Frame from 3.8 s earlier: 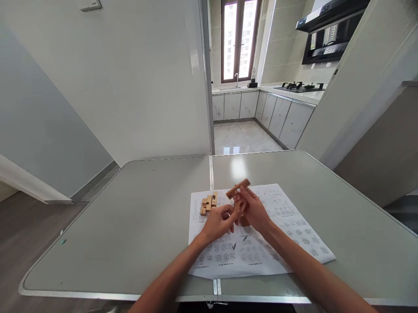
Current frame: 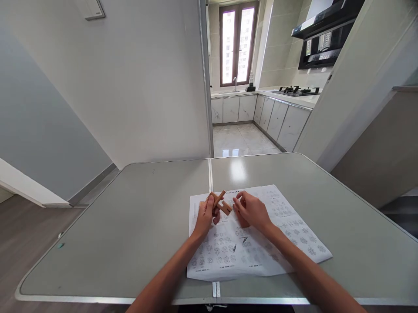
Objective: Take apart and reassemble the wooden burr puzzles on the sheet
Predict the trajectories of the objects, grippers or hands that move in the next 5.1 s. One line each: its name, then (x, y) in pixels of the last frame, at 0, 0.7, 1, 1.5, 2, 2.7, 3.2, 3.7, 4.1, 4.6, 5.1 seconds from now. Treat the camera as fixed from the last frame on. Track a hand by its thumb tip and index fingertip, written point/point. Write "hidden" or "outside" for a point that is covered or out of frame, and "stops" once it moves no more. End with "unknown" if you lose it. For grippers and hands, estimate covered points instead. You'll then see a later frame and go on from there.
flat slotted brown wooden puzzle piece: (219, 198) (225, 203) (224, 202) (224, 202) (225, 203) (218, 207) (222, 208) (222, 208) (217, 212) (230, 201) (276, 189)
flat slotted brown wooden puzzle piece: (225, 208) (228, 214) (227, 213) (226, 213) (226, 215) (220, 218) (223, 220) (225, 221) (219, 222) (228, 206) hidden
flat slotted brown wooden puzzle piece: (243, 221) (242, 228) (234, 202) (242, 191) (235, 196) (226, 202) (227, 207) (218, 210) (212, 213) (237, 196) hidden
left hand: (214, 195)/(225, 200) (220, 198)/(229, 207) (218, 197)/(228, 206) (218, 197)/(228, 206) (219, 197)/(227, 208) (219, 199)/(222, 211) unknown
right hand: (234, 198)/(237, 202) (233, 212)/(235, 213) (238, 195)/(236, 199) (246, 186)/(242, 189) (238, 194)/(234, 202) (234, 199)/(226, 201) (226, 207)/(226, 208) (228, 204)/(228, 207) (225, 209)/(227, 212) (240, 202)/(243, 211) (278, 192)/(276, 196)

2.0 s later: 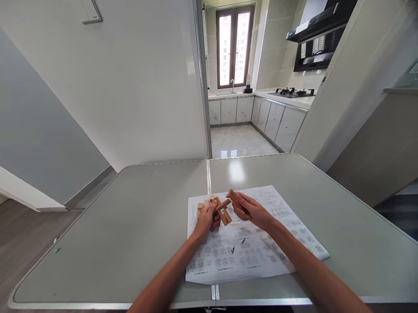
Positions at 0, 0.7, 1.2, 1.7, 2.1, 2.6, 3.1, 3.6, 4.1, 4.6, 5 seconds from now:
flat slotted brown wooden puzzle piece: (223, 204) (217, 209) (221, 210) (221, 210) (216, 214) (229, 203) (274, 190) (268, 191) stops
flat slotted brown wooden puzzle piece: (225, 217) (219, 220) (222, 222) (224, 223) (218, 224) (227, 207) hidden hidden hidden hidden hidden
flat slotted brown wooden puzzle piece: (233, 197) (224, 204) (225, 209) (216, 212) (210, 215) (234, 198) hidden hidden hidden hidden hidden
notched pale wooden puzzle block: (200, 209) (200, 209) (200, 209) (200, 209) (200, 209) (200, 209) (200, 209) (200, 209) (200, 209) (207, 206) (212, 205)
notched pale wooden puzzle block: hidden hidden (211, 200) (211, 200) (211, 200) (211, 200) (211, 200) (211, 200) (211, 200) (214, 203) (222, 203)
notched pale wooden puzzle block: (206, 203) (206, 203) (206, 203) (206, 203) (206, 203) (206, 203) (206, 203) (206, 203) (206, 203) (210, 206) (215, 205)
right hand: (236, 195)/(232, 204) (232, 201)/(225, 202) (224, 209)/(224, 210) (226, 206)/(227, 209) (223, 211)/(226, 213) (239, 204)/(242, 213) (276, 192)/(274, 196) (268, 194)/(269, 198) (268, 196)/(269, 198) (255, 211)/(254, 204) (221, 211)/(217, 200)

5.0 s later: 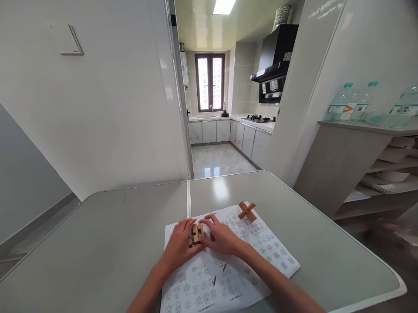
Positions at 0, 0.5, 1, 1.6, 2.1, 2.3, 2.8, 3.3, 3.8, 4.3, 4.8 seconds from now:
notched pale wooden puzzle block: (191, 237) (186, 236) (190, 230) (189, 231) (192, 235) (191, 236) (189, 237) (184, 234) (182, 229) (187, 236) (186, 235)
notched pale wooden puzzle block: (201, 232) (202, 232) (204, 223) (200, 228) (196, 234) (194, 236) (192, 234) (189, 233) hidden hidden hidden
notched pale wooden puzzle block: (196, 234) (196, 235) (196, 235) (196, 235) hidden hidden hidden hidden (202, 228) stops
left hand: (203, 243)/(200, 222) (191, 247)/(187, 231) (196, 240)/(191, 220) (199, 239)/(192, 220) (201, 243)/(194, 226) (200, 243)/(192, 227) (202, 244)/(194, 229) (199, 233)/(187, 226) (185, 223)/(187, 232) (202, 237)/(194, 226) (199, 234)/(196, 232)
right hand: (204, 240)/(199, 226) (203, 244)/(199, 226) (206, 231)/(205, 215) (205, 239)/(203, 217) (197, 243)/(201, 223) (193, 246)/(200, 225) (194, 240)/(198, 225) (200, 241)/(199, 225) (200, 238)/(200, 221) (210, 223)/(203, 221) (204, 237)/(202, 222)

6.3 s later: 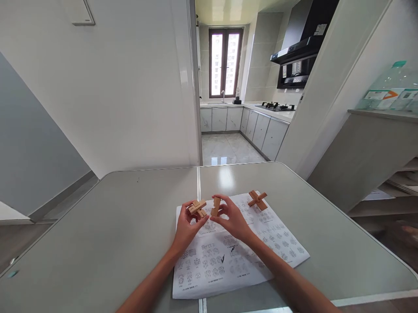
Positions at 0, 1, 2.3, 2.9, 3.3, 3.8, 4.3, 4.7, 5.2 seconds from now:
notched pale wooden puzzle block: (197, 209) (204, 215) (207, 217) (226, 197) (241, 197) stops
notched pale wooden puzzle block: (216, 207) (212, 213) (211, 217) hidden hidden hidden hidden hidden hidden
left hand: (208, 216)/(197, 204) (213, 221)/(206, 209) (217, 230)/(211, 207) (207, 213)/(202, 202) (206, 213)/(204, 209) (209, 216)/(209, 218) (212, 219)/(212, 222) stops
right hand: (211, 217)/(213, 197) (211, 222)/(207, 204) (214, 212)/(217, 222) (228, 197)/(227, 205) (238, 193)/(237, 200) (213, 212)/(215, 217) stops

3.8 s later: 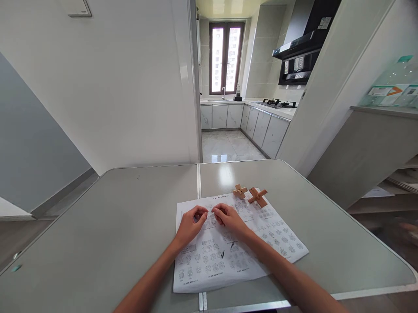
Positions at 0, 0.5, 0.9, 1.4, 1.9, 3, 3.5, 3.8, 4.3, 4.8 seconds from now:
flat slotted brown wooden puzzle piece: (258, 197) (258, 197) (258, 197) (258, 197) (258, 197) (260, 194) (223, 202) (212, 218) (207, 214) (207, 214)
left hand: (208, 213)/(209, 214) (212, 215)/(212, 218) (211, 215)/(212, 219) (211, 215)/(211, 218) (211, 216)/(211, 219) (211, 216)/(211, 219) (208, 213)/(206, 201) (209, 236)/(220, 210) (208, 232)/(213, 204) (210, 232)/(212, 204)
right hand: (213, 208)/(214, 214) (213, 208)/(214, 214) (213, 209)/(214, 215) (213, 209)/(214, 214) (212, 209)/(214, 214) (252, 186)/(250, 195) (220, 210)/(227, 229) (218, 231)/(231, 239) (215, 215)/(221, 231) (215, 216)/(225, 229)

